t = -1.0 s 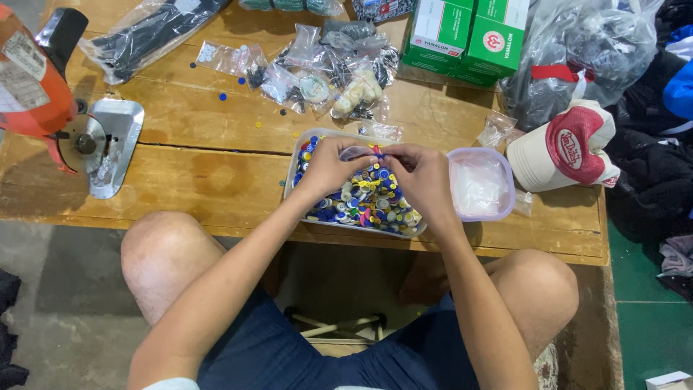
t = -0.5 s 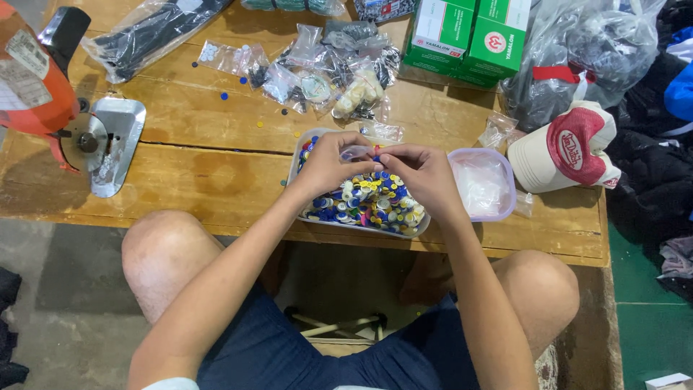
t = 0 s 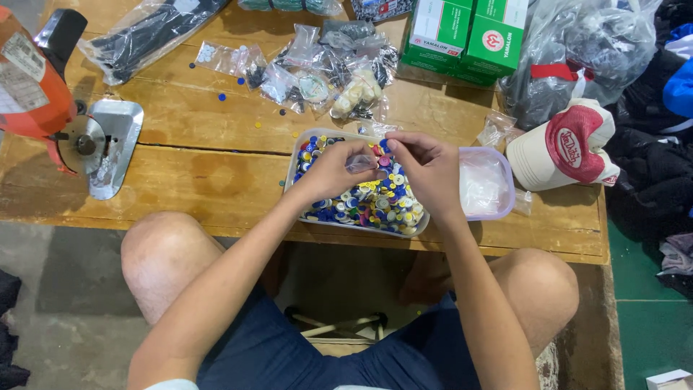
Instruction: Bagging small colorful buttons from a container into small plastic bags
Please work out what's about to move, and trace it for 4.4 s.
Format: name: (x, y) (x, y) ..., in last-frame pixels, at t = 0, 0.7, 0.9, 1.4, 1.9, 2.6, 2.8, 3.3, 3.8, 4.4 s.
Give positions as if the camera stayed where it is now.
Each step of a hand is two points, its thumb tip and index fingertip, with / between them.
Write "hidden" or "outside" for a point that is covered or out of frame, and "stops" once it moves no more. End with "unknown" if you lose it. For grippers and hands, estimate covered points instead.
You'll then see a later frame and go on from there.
small clear plastic bag of blue buttons: (361, 164) (360, 161) (367, 153) (352, 147) (362, 168) (354, 155) (354, 154) (353, 145) (347, 140) (350, 147)
left hand: (383, 176)/(377, 165) (384, 178)/(380, 157) (381, 171)/(374, 157) (359, 165)/(350, 150) (353, 183)/(358, 163) (358, 167)/(361, 163) (362, 165)/(362, 162) (359, 156)/(364, 145) (353, 151)/(356, 146) (363, 164)/(356, 153)
right hand: (388, 141)/(386, 132) (365, 159)/(363, 155) (389, 140)/(387, 138) (387, 185)/(385, 178) (390, 176)/(385, 168) (382, 175)/(382, 170) (383, 169)/(380, 167) (375, 151)/(373, 151) (381, 148)/(375, 142) (368, 155)/(368, 146)

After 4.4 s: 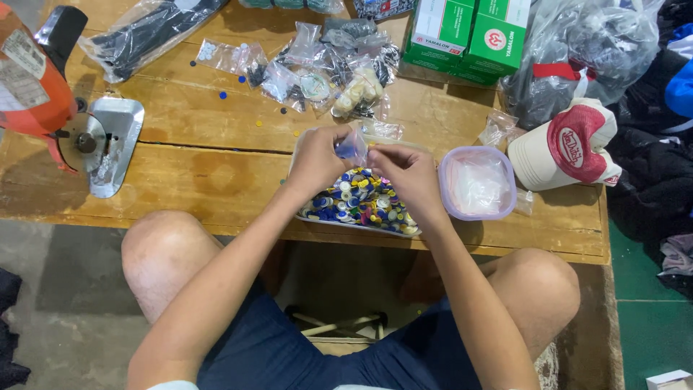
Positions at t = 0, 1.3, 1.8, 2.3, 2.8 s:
small clear plastic bag of blue buttons: (351, 146) (357, 151) (362, 139) (342, 124) (346, 129)
left hand: (364, 163)/(358, 152) (366, 170)/(363, 141) (377, 158)/(376, 147) (364, 121)/(360, 112) (366, 125)/(357, 128)
right hand: (369, 154)/(369, 145) (370, 154)/(360, 147) (404, 134)/(404, 122) (391, 175)/(394, 158) (390, 163)/(372, 146)

